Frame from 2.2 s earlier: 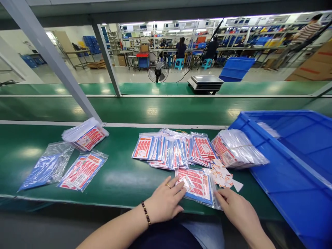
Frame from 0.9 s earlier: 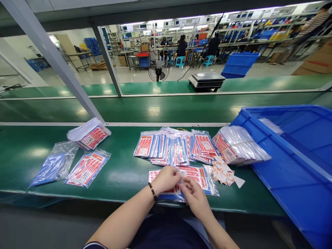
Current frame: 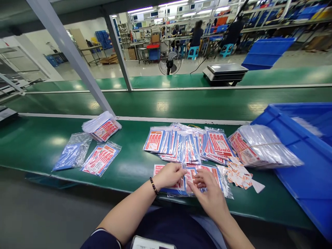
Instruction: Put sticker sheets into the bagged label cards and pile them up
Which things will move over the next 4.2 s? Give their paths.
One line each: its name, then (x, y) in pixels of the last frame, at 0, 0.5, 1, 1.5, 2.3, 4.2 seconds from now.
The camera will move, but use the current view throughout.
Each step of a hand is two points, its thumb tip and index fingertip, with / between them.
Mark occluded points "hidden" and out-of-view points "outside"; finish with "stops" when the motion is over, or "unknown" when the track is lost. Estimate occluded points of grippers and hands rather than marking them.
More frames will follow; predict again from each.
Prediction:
bagged red and blue label card: (171, 180) (179, 172) (175, 174) (175, 172) (170, 160) (161, 193)
left hand: (188, 171)/(181, 178) (161, 179)/(161, 157) (170, 177)/(174, 180) (174, 174)/(174, 181) (162, 165)/(166, 165) (161, 180)/(161, 180)
right hand: (191, 182)/(192, 180) (189, 179)/(186, 172) (184, 180)/(182, 177) (183, 186)/(179, 172) (216, 168)/(213, 158) (165, 184)/(164, 180)

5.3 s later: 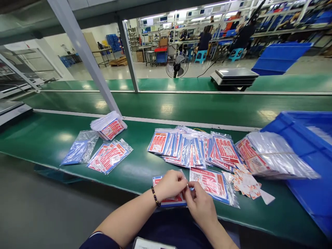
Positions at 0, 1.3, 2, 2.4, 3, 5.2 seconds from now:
bagged red and blue label card: (170, 192) (171, 184) (186, 180) (187, 182) (182, 178) hidden
left hand: (187, 182)/(185, 188) (187, 184)/(184, 191) (173, 174)/(177, 172) (177, 178)/(180, 172) (177, 173)/(174, 183) unknown
right hand: (186, 188)/(187, 189) (183, 187)/(181, 190) (191, 190)/(189, 178) (189, 189)/(186, 179) (185, 189)/(183, 173) unknown

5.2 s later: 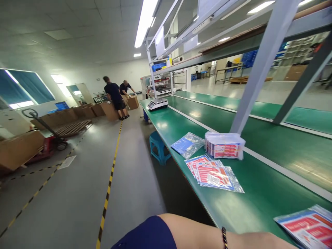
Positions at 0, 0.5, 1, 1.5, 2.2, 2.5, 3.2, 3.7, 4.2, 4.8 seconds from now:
bagged red and blue label card: hidden hidden outside outside outside outside (226, 183) (219, 177) stops

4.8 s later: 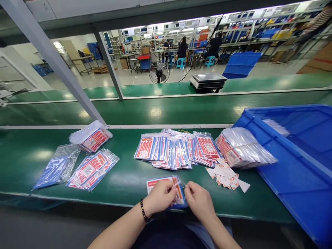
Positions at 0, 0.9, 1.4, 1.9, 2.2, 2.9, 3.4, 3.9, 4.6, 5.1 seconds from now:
bagged red and blue label card: (166, 192) (168, 183) (165, 178) (172, 182) (168, 182) (160, 172) (173, 175) (166, 188) (149, 189) (93, 165)
left hand: (176, 189)/(173, 196) (161, 213)/(155, 161) (156, 177)/(161, 188) (147, 188)/(163, 199) (166, 183)/(166, 189) (157, 173)/(161, 173) (169, 198)/(170, 194) (161, 176)/(159, 179) (140, 173)/(141, 177) (103, 153)/(100, 144)
right hand: (185, 187)/(189, 195) (181, 186)/(175, 181) (175, 190)/(172, 180) (183, 191)/(174, 181) (177, 192)/(170, 181) (200, 174)/(201, 165) (187, 176)/(185, 173) (177, 183)/(177, 184) (162, 183)/(160, 178) (156, 136)/(155, 136)

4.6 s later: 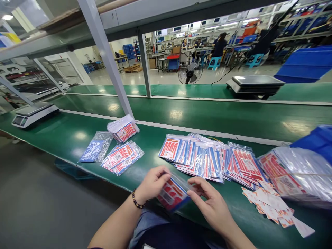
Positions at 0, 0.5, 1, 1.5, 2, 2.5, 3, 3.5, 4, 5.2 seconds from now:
bagged red and blue label card: (174, 192) (121, 154) (117, 154) stops
bagged red and blue label card: (170, 149) (170, 149) (167, 153) (170, 168) (175, 184) (179, 189) (178, 189) (184, 196) (201, 189) (197, 189)
left hand: (169, 174)/(169, 178) (132, 145)/(130, 137) (154, 162)/(157, 157) (183, 163)/(181, 168) (186, 180)/(185, 183) (194, 192)/(193, 194) (194, 194)/(192, 197) (201, 197)/(196, 202) (199, 235)/(194, 222) (189, 182)/(194, 184)
right hand: (191, 191)/(189, 185) (184, 140)/(183, 140) (181, 141)/(182, 145) (186, 174)/(185, 176) (188, 190)/(191, 188) (199, 194)/(201, 200) (198, 194)/(201, 203) (201, 200)/(195, 197) (213, 190)/(211, 185) (193, 195)/(196, 194)

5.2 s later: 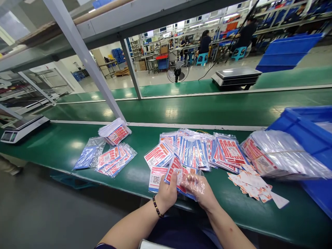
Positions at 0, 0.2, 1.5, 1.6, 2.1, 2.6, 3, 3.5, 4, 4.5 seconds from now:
bagged red and blue label card: (183, 178) (178, 173) (182, 194) (185, 193) (180, 190) (175, 197) (161, 208) (111, 154) stops
bagged red and blue label card: (162, 181) (162, 181) (162, 181) (162, 181) (162, 181) (162, 181) (162, 181) (166, 181) (164, 181) (171, 187)
left hand: (175, 173)/(181, 175) (167, 164)/(167, 161) (176, 179)/(176, 181) (175, 181)/(175, 183) (171, 182)/(171, 184) (171, 188)/(170, 189) (161, 189)/(160, 190) (113, 145)/(117, 146) (177, 173)/(176, 180) (185, 182)/(182, 186)
right hand: (180, 184)/(183, 183) (190, 178)/(191, 182) (197, 187)/(198, 192) (197, 187)/(198, 190) (194, 187)/(195, 192) (187, 194)/(185, 191) (174, 194)/(168, 190) (177, 180)/(186, 187) (178, 181)/(177, 174) (184, 184)/(191, 193)

